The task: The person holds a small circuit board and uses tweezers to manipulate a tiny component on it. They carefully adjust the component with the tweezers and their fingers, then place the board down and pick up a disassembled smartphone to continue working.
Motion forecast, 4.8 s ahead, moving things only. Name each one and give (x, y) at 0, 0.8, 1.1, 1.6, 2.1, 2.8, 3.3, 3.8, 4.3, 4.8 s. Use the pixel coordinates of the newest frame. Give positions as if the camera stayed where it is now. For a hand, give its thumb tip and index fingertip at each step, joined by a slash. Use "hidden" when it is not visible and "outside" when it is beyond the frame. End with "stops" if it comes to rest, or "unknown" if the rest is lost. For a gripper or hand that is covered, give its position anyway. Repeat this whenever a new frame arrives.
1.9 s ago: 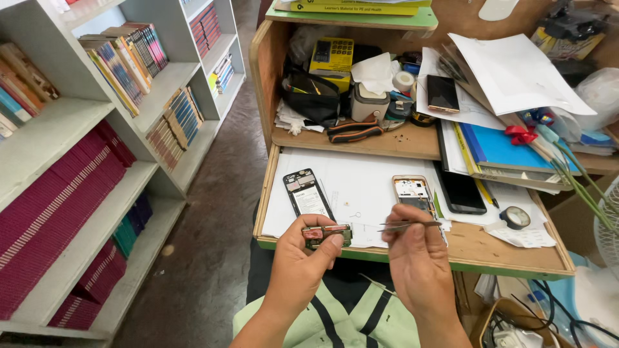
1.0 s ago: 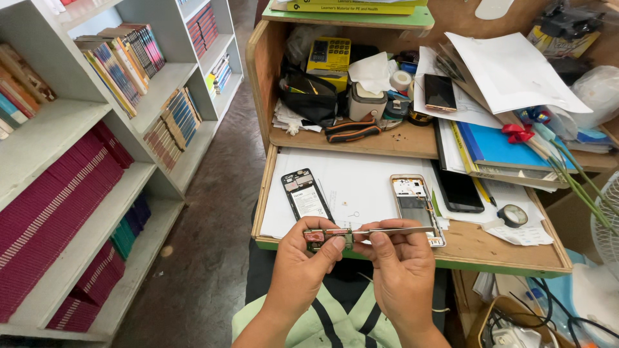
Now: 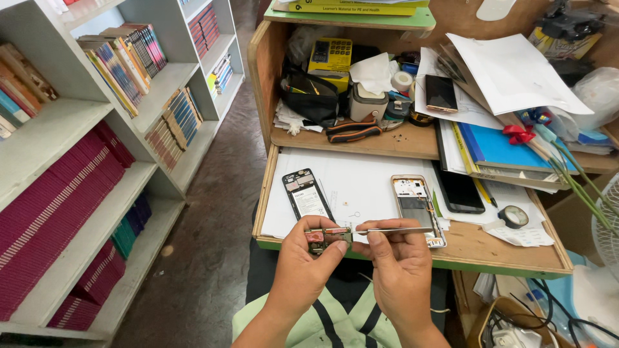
small green circuit board: (328, 237) (327, 236) (327, 236) (329, 239) (326, 236) (311, 225) (324, 225) (334, 222) stops
metal tweezers: (395, 230) (410, 230) (393, 236) (382, 248) (385, 252) (379, 257) (391, 241) (399, 244) stops
small black SIM tray: hidden hidden (351, 236) (351, 237) (355, 238) (342, 219) (353, 222) (363, 226) (369, 223) (367, 229)
left hand: (342, 243)/(337, 232) (343, 241)/(335, 230) (343, 241)/(335, 231) (342, 241)/(338, 231) (341, 239)/(335, 228) (326, 226)/(315, 217) (320, 222)/(329, 212) (315, 226)/(336, 206) (325, 231)/(339, 205) (325, 234)/(333, 205)
right hand: (373, 233)/(376, 227) (390, 230)/(392, 223) (379, 236)/(367, 228) (359, 241)/(355, 238) (368, 239)/(353, 229) (353, 246)/(355, 216) (363, 237)/(361, 218) (365, 236)/(366, 218) (373, 234)/(374, 218) (373, 237)/(372, 224)

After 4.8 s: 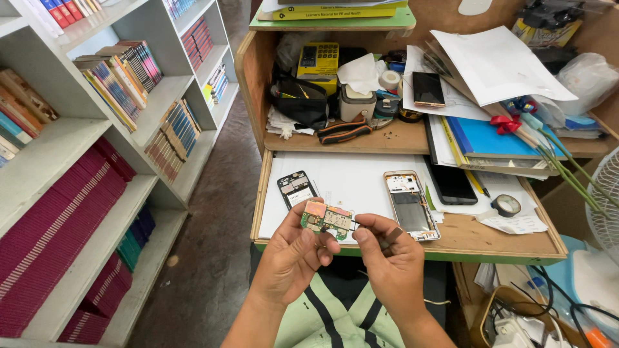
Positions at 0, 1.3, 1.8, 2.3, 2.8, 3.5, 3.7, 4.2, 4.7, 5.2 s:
small green circuit board: (327, 219) (326, 218) (327, 224) (335, 237) stops
metal tweezers: (390, 238) (387, 234) (388, 232) (399, 232) stops
left hand: (313, 232)/(321, 204) (310, 229)/(321, 200) (314, 234)/(324, 216) (339, 259)/(329, 225) (345, 262)/(335, 228) (345, 261)/(334, 229) stops
right hand: (361, 232)/(360, 220) (361, 228)/(355, 219) (364, 224)/(356, 218) (372, 226)/(367, 214) stops

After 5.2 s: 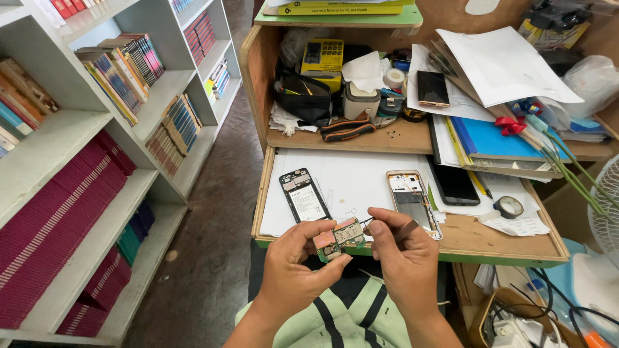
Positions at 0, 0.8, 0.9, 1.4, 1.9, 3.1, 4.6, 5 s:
small green circuit board: (338, 238) (332, 233) (332, 233) (332, 233) (333, 230) (326, 228) (325, 236) (326, 236)
metal tweezers: (404, 231) (395, 239) (395, 239) (392, 240) (392, 236) (404, 221) (382, 221) (382, 221)
left hand: (345, 257)/(335, 226) (340, 250)/(326, 221) (341, 250)/(325, 221) (340, 249)/(327, 221) (341, 247)/(329, 218) (332, 243)/(326, 217) (340, 248)/(335, 221) (339, 248)/(336, 221)
right hand: (372, 224)/(369, 213) (362, 233)/(365, 214) (362, 233)/(363, 214) (361, 234)/(358, 222) (361, 232)/(358, 223) (420, 211)/(399, 197) (368, 225)/(368, 218) (368, 225)/(367, 219)

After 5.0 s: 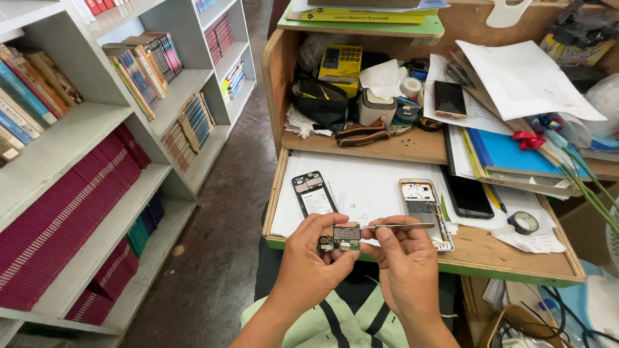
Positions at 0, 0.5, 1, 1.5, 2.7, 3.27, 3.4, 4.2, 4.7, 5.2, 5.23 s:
small green circuit board: (340, 238) (341, 239) (340, 239) (340, 240) (341, 241) (345, 248) stops
metal tweezers: (398, 227) (398, 228) (398, 229) (399, 230) (402, 229) (412, 238) (413, 238) (411, 238) (411, 239) (418, 235) (420, 234)
left hand: (353, 251)/(351, 224) (354, 252)/(352, 225) (353, 254)/(351, 227) (353, 254)/(352, 229) (354, 254)/(355, 230) (360, 265)/(355, 236) (362, 267)/(358, 237) (362, 268)/(358, 236) (363, 269)/(360, 237) (359, 266)/(357, 239) (358, 265)/(356, 239)
right hand: (383, 230)/(382, 224) (382, 230)/(383, 225) (381, 231)/(382, 226) (379, 232)/(384, 227) (379, 231)/(383, 227) (394, 238)/(394, 232) (395, 240)/(396, 237) (389, 241)/(396, 238) (387, 241)/(395, 240) (396, 238)/(402, 234) (398, 238)/(403, 233)

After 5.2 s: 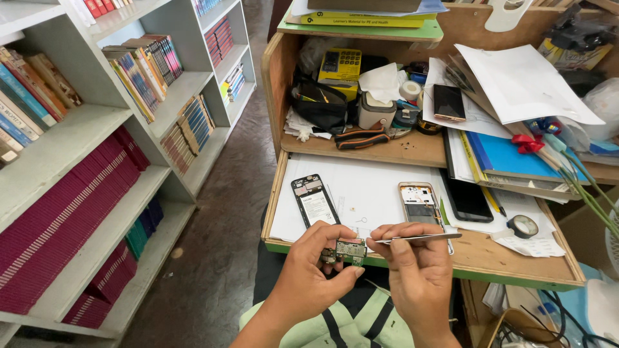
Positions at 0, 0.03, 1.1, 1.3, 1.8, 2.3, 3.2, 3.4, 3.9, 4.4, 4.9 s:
small green circuit board: (344, 251) (344, 251) (333, 241) (330, 240) (334, 242) (342, 248) (347, 251) stops
metal tweezers: (417, 239) (419, 238) (388, 259) (382, 262) (392, 255) (415, 234) (408, 234) stops
left hand: (358, 269)/(356, 243) (357, 269)/(355, 242) (348, 254)/(341, 228) (344, 253)/(339, 228) (348, 255)/(343, 229) (357, 263)/(350, 234) (362, 266)/(357, 237) stops
right hand: (395, 242)/(401, 237) (398, 241)/(402, 236) (366, 248)/(357, 235) (362, 250)/(354, 232) (369, 249)/(357, 235) (426, 226)/(397, 226) (389, 240)/(391, 232) stops

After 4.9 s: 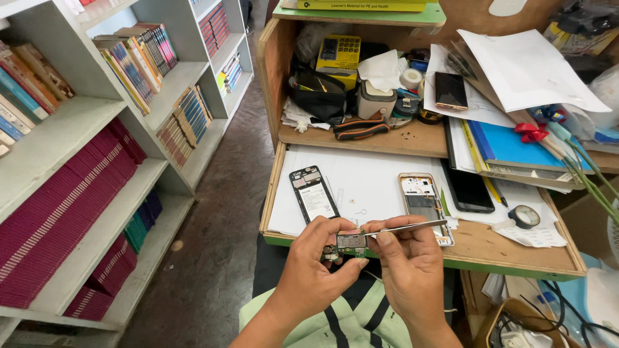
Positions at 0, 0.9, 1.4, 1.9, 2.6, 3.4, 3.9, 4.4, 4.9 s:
small green circuit board: (344, 245) (347, 244) (342, 243) (345, 246) (333, 236) (341, 242) (342, 245) stops
metal tweezers: (406, 228) (418, 226) (396, 232) (395, 238) (399, 244) (406, 223) (407, 223) (404, 228) (403, 229)
small black SIM tray: hidden hidden (363, 238) (366, 241) (353, 227) hidden hidden hidden hidden
left hand: (360, 259)/(355, 230) (362, 259)/(358, 230) (355, 257)/(352, 228) (357, 259)/(356, 231) (349, 246)/(342, 221) (356, 255)/(349, 226) (360, 260)/(353, 231) stops
right hand: (384, 234)/(389, 228) (396, 231)/(397, 223) (371, 236)/(367, 230) (370, 238)/(364, 236) (378, 237)/(364, 227) (401, 227)/(381, 221) (390, 231)/(390, 216) (384, 234)/(386, 226) (385, 234)/(388, 226)

